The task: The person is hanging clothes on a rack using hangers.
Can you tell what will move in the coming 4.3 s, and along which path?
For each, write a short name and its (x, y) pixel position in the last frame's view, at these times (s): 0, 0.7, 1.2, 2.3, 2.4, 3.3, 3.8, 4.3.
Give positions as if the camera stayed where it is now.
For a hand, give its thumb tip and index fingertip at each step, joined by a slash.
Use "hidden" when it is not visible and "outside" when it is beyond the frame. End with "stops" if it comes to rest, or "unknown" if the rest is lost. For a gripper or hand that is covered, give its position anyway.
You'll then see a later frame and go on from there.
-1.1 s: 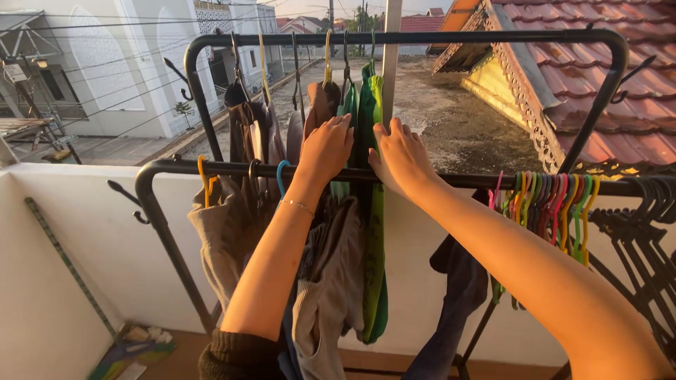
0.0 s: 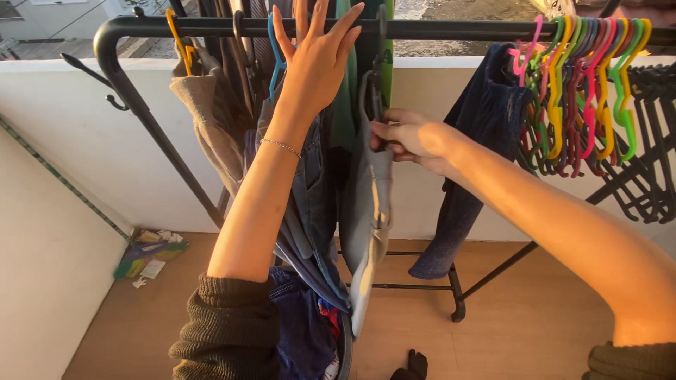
gray sweatshirt on black hanger: (368, 211) (444, 250) (422, 220) (428, 136) (425, 137) (394, 73) (388, 95) (387, 104)
left hand: (354, 31)/(358, 6) (376, 25)/(374, 19) (453, 6)/(414, 29) outside outside outside outside outside
right hand: (372, 125)/(374, 136) (461, 171)/(463, 186) (445, 104)/(445, 116) (447, 50)/(459, 44) (442, 43)/(452, 35) outside outside (397, 6)/outside

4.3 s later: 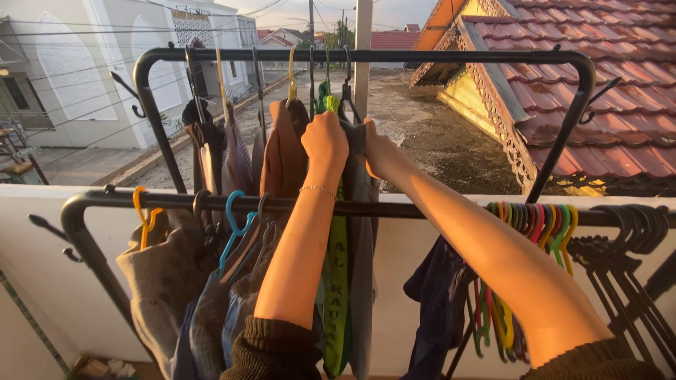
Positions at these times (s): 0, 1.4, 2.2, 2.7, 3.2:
gray sweatshirt on black hanger: (361, 237) (370, 273) stops
left hand: (338, 127)/(333, 128) outside outside outside outside
right hand: (361, 154)/(371, 122) outside outside outside outside

